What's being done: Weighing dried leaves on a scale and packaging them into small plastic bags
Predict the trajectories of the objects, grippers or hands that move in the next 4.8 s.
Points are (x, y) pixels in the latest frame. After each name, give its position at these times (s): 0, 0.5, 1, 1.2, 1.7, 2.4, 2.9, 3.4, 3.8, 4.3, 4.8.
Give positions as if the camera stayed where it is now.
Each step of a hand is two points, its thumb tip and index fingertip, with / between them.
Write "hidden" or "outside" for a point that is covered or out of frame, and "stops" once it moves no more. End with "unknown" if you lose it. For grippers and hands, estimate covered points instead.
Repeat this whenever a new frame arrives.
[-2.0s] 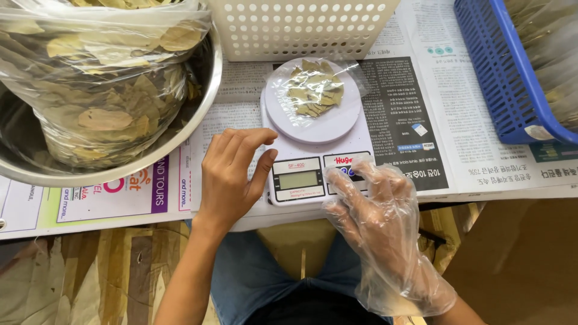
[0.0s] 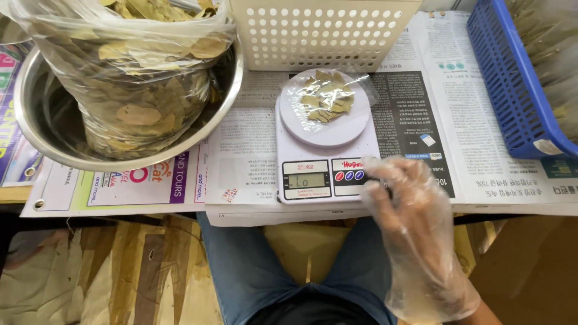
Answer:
small clear plastic bag of dried leaves: (326, 97) (324, 93) (319, 95) (314, 98) (334, 106) (386, 121) outside outside outside (570, 7) outside
right hand: (372, 179)/(369, 169) (361, 74)/(366, 80) (358, 77)/(367, 97) (347, 81)/(357, 101) (370, 99)/(377, 109) (416, 119)/(418, 118) outside outside outside outside (572, 38)/(559, 23)

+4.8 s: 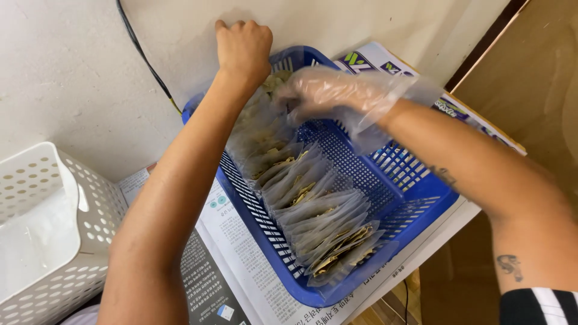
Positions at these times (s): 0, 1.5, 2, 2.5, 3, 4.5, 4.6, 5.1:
small clear plastic bag: hidden hidden hidden (7, 226) outside outside outside outside
left hand: (261, 60)/(262, 47) outside (22, 257)/outside outside outside outside outside outside
right hand: (294, 123)/(280, 112) (126, 237)/(121, 202) outside (1, 290)/outside outside outside outside outside

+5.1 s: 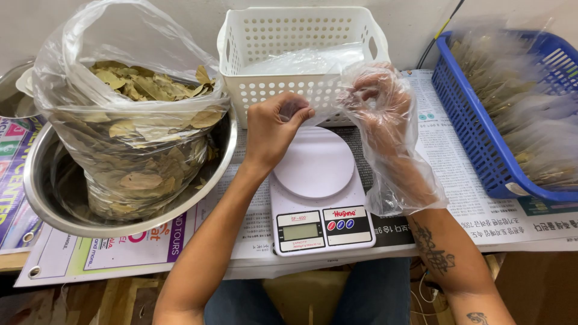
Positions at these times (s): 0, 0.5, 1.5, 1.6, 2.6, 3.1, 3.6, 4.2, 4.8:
small clear plastic bag: (325, 101) (322, 91) (317, 121) (318, 119) (299, 139) (298, 141) (292, 148) (294, 144) (299, 141)
bunch of dried bay leaves: hidden hidden hidden hidden hidden hidden hidden (153, 76) (166, 40)
left hand: (316, 109)/(308, 106) (314, 102)/(301, 81) (316, 143)/(318, 75) (311, 141)/(319, 74) (303, 168)/(288, 106) (305, 168)/(289, 107) (307, 162)/(298, 117) (305, 162)/(294, 110) (308, 162)/(294, 110)
right hand: (337, 91)/(351, 86) (355, 76)/(356, 81) (342, 131)/(312, 115) (335, 142)/(311, 126) (352, 76)/(347, 86) (198, 54)/(198, 51) (135, 84)/(177, 87) (155, 82)/(146, 75) (159, 20)/(178, 17)

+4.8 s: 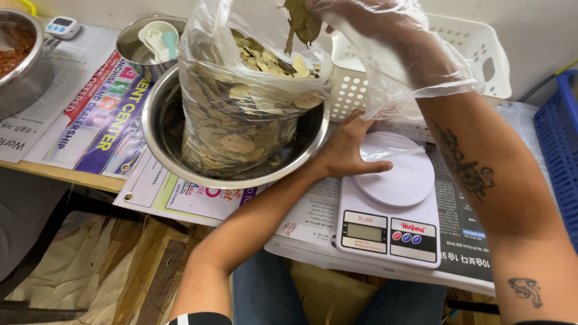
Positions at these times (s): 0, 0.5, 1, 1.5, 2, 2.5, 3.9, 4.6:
small clear plastic bag: (387, 144) (387, 145) (389, 139) (389, 135) (399, 137) (394, 139) (401, 145) (401, 143)
bunch of dried bay leaves: (303, 20) (485, 73) (433, 107) (429, 128) (425, 127) (400, 130) (396, 149) (390, 148)
left hand: (392, 168)/(389, 113) (394, 164)/(389, 102) (395, 164)/(385, 103) (389, 157)/(388, 96) (396, 159)/(404, 101) (395, 164)/(398, 103) stops
right hand: (309, 1)/(317, 1) (525, 64)/(515, 65) (425, 112)/(427, 104) (409, 132)/(429, 112) (428, 121)/(440, 121) (422, 131)/(436, 128) (412, 147)/(421, 137) (430, 133)/(431, 124)

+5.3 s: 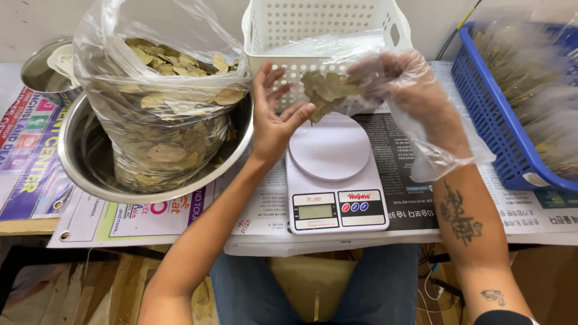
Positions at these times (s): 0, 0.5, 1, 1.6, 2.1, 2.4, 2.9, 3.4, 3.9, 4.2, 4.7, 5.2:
small clear plastic bag: (336, 91) (335, 103) (334, 104) (328, 106) (323, 110) (323, 109) (328, 112) (326, 104) (331, 110) (329, 111) (332, 105) (326, 107)
bunch of dried bay leaves: (329, 91) (327, 107) (329, 106) (321, 106) (318, 110) (318, 109) (325, 112) (323, 104) (327, 110) (324, 111) (328, 105) (321, 108)
left hand: (313, 109)/(270, 66) (324, 119)/(321, 107) (326, 120)/(325, 109) (328, 119)/(325, 105) (328, 120)/(322, 102) (333, 127)/(324, 105) (326, 119)/(318, 96) (319, 112)/(315, 97) (329, 119)/(330, 114) (324, 120)/(323, 104) (330, 126)/(328, 107) (317, 111)/(323, 106)
right hand: (362, 88)/(350, 79) (343, 103)/(339, 108) (333, 98)/(337, 102) (330, 100)/(340, 112) (329, 118)/(330, 117) (329, 110)/(330, 112) (337, 108)/(328, 92) (343, 101)/(339, 98) (328, 103)/(329, 97) (328, 113)/(331, 112) (336, 97)/(342, 105) (337, 88)/(345, 93)

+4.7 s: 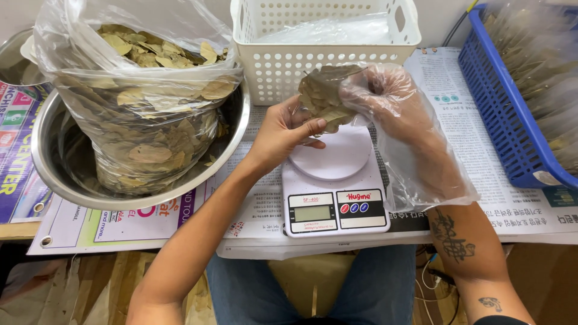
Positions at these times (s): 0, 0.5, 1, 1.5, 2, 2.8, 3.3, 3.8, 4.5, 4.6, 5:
small clear plastic bag: (331, 97) (324, 100) (322, 101) (325, 105) (319, 107) (321, 105) (320, 104) (304, 105) (325, 97) stops
bunch of dried bay leaves: (326, 97) (319, 101) (317, 103) (320, 105) (313, 110) (314, 107) (314, 104) (303, 106) (320, 99) stops
single dried bay leaf: hidden hidden hidden hidden hidden (334, 64) (360, 42) (197, 37) hidden hidden hidden
left hand: (329, 121)/(326, 99) (314, 104)/(321, 98) (314, 109)/(318, 99) (319, 115)/(322, 104) (309, 102)/(309, 90) (307, 103)/(302, 90) (305, 99)/(302, 92) (302, 98)/(300, 90) (311, 106)/(312, 91) (312, 106)/(311, 93) (316, 109)/(316, 96)
right hand: (336, 89)/(342, 98) (337, 80)/(346, 85) (334, 100)/(340, 95) (336, 85)/(344, 94) (336, 92)/(333, 99) (367, 52)/(372, 61) (402, 35)/(410, 44) (222, 11)/(232, 17) (388, 47)/(374, 41) (384, 80)/(371, 68) (337, 98)/(332, 90)

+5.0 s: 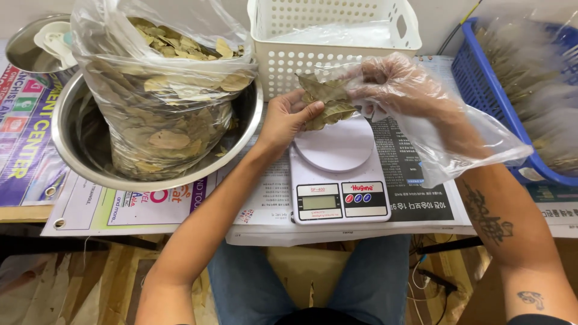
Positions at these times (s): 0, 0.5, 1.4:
right hand: (345, 94)/(340, 87) (341, 81)/(334, 72) (345, 103)/(340, 96)

